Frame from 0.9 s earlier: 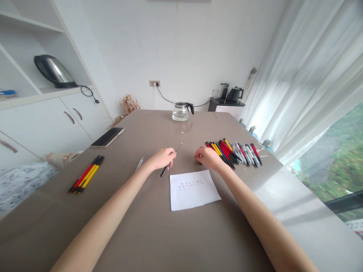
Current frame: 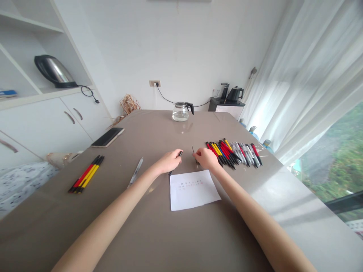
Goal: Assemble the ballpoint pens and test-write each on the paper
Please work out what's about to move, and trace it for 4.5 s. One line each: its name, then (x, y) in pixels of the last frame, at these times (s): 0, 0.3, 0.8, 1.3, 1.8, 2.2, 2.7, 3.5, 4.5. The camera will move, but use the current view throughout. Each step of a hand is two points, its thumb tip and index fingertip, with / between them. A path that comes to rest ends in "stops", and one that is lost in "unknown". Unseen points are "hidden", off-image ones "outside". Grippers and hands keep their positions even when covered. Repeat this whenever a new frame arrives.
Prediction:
black pen barrel: (175, 162) (177, 162) (174, 148) (166, 150) (169, 150) (173, 154) (178, 154) (187, 152) (187, 155)
short black pen end cap: hidden hidden hidden (169, 160) (187, 154) (192, 157) stops
left hand: (181, 158)/(185, 153) (183, 155)/(183, 153) (177, 145)/(174, 143) (168, 142)/(168, 145) (168, 143)/(168, 145) (175, 147)/(174, 145) (176, 148)/(175, 147) (181, 156)/(182, 155) (180, 161)/(181, 158)
right hand: (194, 154)/(198, 158) (195, 156)/(199, 159) (178, 158)/(177, 162) (172, 162)/(167, 158) (187, 155)/(188, 155) (193, 160)/(193, 161) (181, 161)/(183, 156) (195, 147)/(193, 146) (193, 160)/(187, 159)

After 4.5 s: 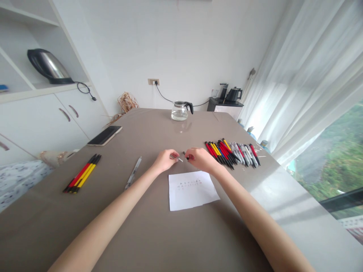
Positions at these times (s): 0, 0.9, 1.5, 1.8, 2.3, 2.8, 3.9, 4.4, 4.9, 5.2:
black pen barrel: (186, 155) (189, 162) (187, 153) (187, 148) (175, 146) (173, 148) (179, 147) (170, 141) (172, 142) (178, 145)
left hand: (179, 160)/(180, 157) (188, 160)/(190, 160) (193, 157)/(190, 158) (189, 145)/(186, 149) (176, 144)/(176, 139) (175, 148)/(174, 143) (178, 152)/(180, 146) (173, 145)/(171, 139) (174, 145)/(172, 140) (179, 150)/(179, 144)
right hand: (192, 159)/(186, 159) (204, 144)/(201, 143) (204, 142)/(201, 142) (198, 147)/(196, 146) (182, 160)/(180, 160) (185, 158)/(184, 160) (184, 143)/(180, 141) (176, 159)/(175, 158) (180, 162)/(177, 163) (187, 144)/(183, 142)

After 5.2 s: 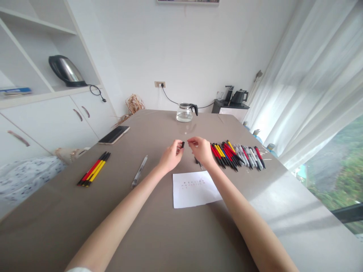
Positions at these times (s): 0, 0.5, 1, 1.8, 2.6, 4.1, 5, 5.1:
black pen barrel: (183, 145) (185, 147) (185, 147) (186, 148) (187, 148) (192, 149) (189, 146) (188, 146)
thin ink refill: (198, 158) (198, 158) (198, 158) (197, 158) (199, 160) (194, 133) (190, 137) (189, 137)
left hand: (184, 150)/(184, 144) (186, 152)/(187, 147) (186, 151)/(186, 146) (187, 152)/(187, 147) (188, 153)/(188, 148) (194, 154)/(194, 149) (190, 151)/(190, 146) (190, 151)/(189, 146)
right hand: (192, 144)/(187, 142) (193, 142)/(187, 142) (195, 140)/(190, 139) (202, 158)/(200, 156) (200, 159)/(200, 157) (198, 135)/(196, 137) (202, 158)/(201, 155) (202, 159)/(201, 156)

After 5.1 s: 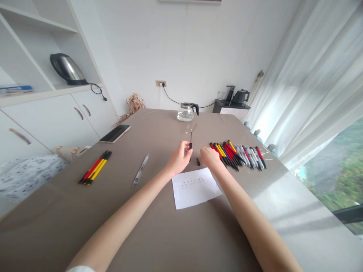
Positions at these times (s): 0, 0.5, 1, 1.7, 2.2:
right hand: (203, 159)/(202, 155) (201, 151)/(202, 152) (203, 131)/(201, 134) (200, 141)/(200, 144) (208, 157)/(206, 155)

